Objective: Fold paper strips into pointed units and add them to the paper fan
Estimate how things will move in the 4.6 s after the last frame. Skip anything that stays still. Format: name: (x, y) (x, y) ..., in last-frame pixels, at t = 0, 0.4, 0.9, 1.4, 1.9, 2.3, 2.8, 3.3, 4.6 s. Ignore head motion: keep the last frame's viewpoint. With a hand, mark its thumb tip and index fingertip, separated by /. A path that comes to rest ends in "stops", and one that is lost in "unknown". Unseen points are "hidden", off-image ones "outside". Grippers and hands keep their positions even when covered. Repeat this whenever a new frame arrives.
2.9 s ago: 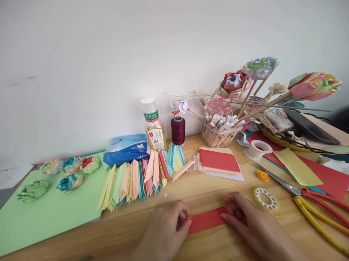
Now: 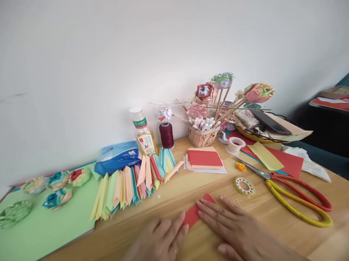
red paper strip: (195, 212) (194, 214) (195, 213) (199, 210) (187, 223) (187, 224) (193, 218) (197, 221) (189, 200)
left hand: (176, 235)/(185, 225) (175, 240)/(186, 227) (174, 244)/(184, 227) (196, 230)/(202, 218) (163, 239)/(182, 236) (164, 250)/(172, 239) (177, 230)/(183, 216) (190, 220)/(193, 227) (183, 234)/(187, 228)
right hand: (219, 250)/(197, 214) (220, 246)/(202, 208) (228, 230)/(209, 204) (228, 228)/(210, 206) (222, 226)/(207, 206) (202, 215)/(200, 215) (212, 221)/(208, 223) (211, 246)/(200, 247) (195, 212)/(198, 219)

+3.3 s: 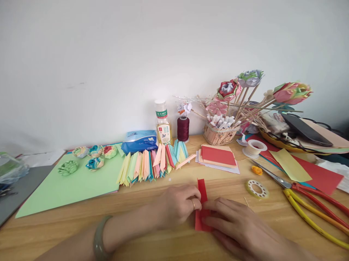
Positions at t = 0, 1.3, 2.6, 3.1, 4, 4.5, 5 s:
red paper strip: (203, 205) (197, 188) (197, 187) (195, 191) (209, 210) stops
left hand: (197, 202)/(199, 210) (189, 212)/(192, 210) (192, 207)/(192, 209) (189, 198)/(191, 196) (187, 195)/(193, 193) stops
right hand: (213, 227)/(203, 225) (202, 199)/(204, 205) (204, 194)/(205, 199) (200, 209)/(193, 210) (205, 189)/(200, 194) (206, 192)/(201, 196) (205, 193)/(197, 193)

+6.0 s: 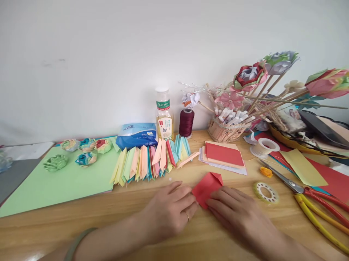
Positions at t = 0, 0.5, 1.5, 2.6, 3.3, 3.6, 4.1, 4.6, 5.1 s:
red paper strip: (206, 190) (204, 187) (204, 186) (207, 203) (206, 193) stops
left hand: (196, 206)/(198, 203) (195, 203)/(195, 201) (196, 204)/(194, 203) (192, 198)/(195, 192) (187, 187)/(197, 179) (187, 188)/(195, 182) (188, 188)/(195, 181) (191, 187)/(196, 181) (193, 186)/(198, 181)
right hand: (214, 208)/(209, 210) (208, 197)/(206, 204) (210, 194)/(207, 199) (209, 190)/(203, 191) (202, 175)/(200, 176) (203, 174)/(197, 174) (203, 180)/(198, 180) (203, 183)/(199, 185) (204, 187)/(201, 190)

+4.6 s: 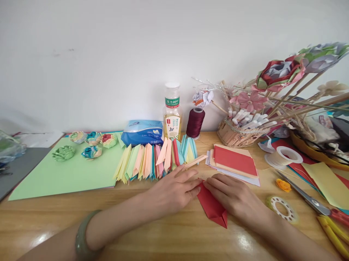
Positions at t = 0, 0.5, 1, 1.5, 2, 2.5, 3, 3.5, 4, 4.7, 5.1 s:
red paper strip: (212, 203) (211, 203) (212, 203) (212, 205) (210, 201) (205, 198) (203, 195) stops
left hand: (196, 194)/(202, 187) (198, 193)/(203, 187) (199, 192)/(204, 187) (195, 191)/(203, 191) (191, 199)/(197, 194) (199, 208)/(196, 198) (193, 200)/(192, 208) (193, 201)/(192, 205) (194, 199)/(193, 205) (191, 198)/(191, 203) (191, 199)/(197, 196)
right hand: (210, 192)/(204, 192) (211, 195)/(207, 198) (213, 191)/(203, 186) (235, 196)/(222, 202) (249, 213)/(233, 203) (226, 207)/(215, 201) (220, 203)/(216, 203) (218, 195)/(220, 203) (215, 192)/(217, 199) (215, 190)/(217, 198) (215, 188)/(218, 196)

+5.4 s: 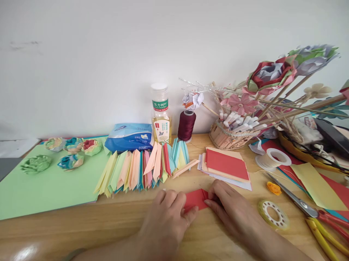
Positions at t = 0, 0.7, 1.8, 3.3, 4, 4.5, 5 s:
left hand: (189, 212)/(198, 206) (176, 212)/(182, 206) (186, 210)/(183, 210) (183, 208)/(184, 218) (179, 208)/(181, 213) (188, 209)/(192, 206) (185, 237)/(195, 217)
right hand: (209, 196)/(213, 205) (220, 232)/(205, 227) (210, 212)/(203, 202) (213, 202)/(212, 212) (210, 200)/(212, 207) (212, 222)/(197, 209) (217, 226)/(200, 204)

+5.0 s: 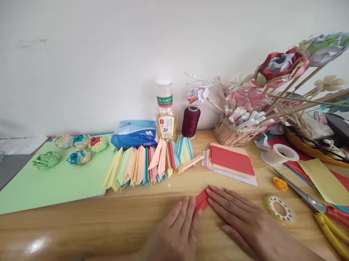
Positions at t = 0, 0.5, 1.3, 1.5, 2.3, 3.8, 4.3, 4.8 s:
left hand: (191, 229)/(200, 210) (191, 232)/(200, 211) (190, 237)/(198, 213) (192, 240)/(202, 214) (192, 236)/(199, 214) (188, 200)/(192, 206) (193, 202)/(207, 194) (180, 223)/(191, 209)
right hand: (222, 220)/(205, 198) (229, 224)/(212, 203) (216, 229)/(206, 200) (216, 227)/(207, 199) (213, 237)/(198, 205) (209, 189)/(211, 196) (205, 185)/(210, 189) (205, 184)/(210, 189)

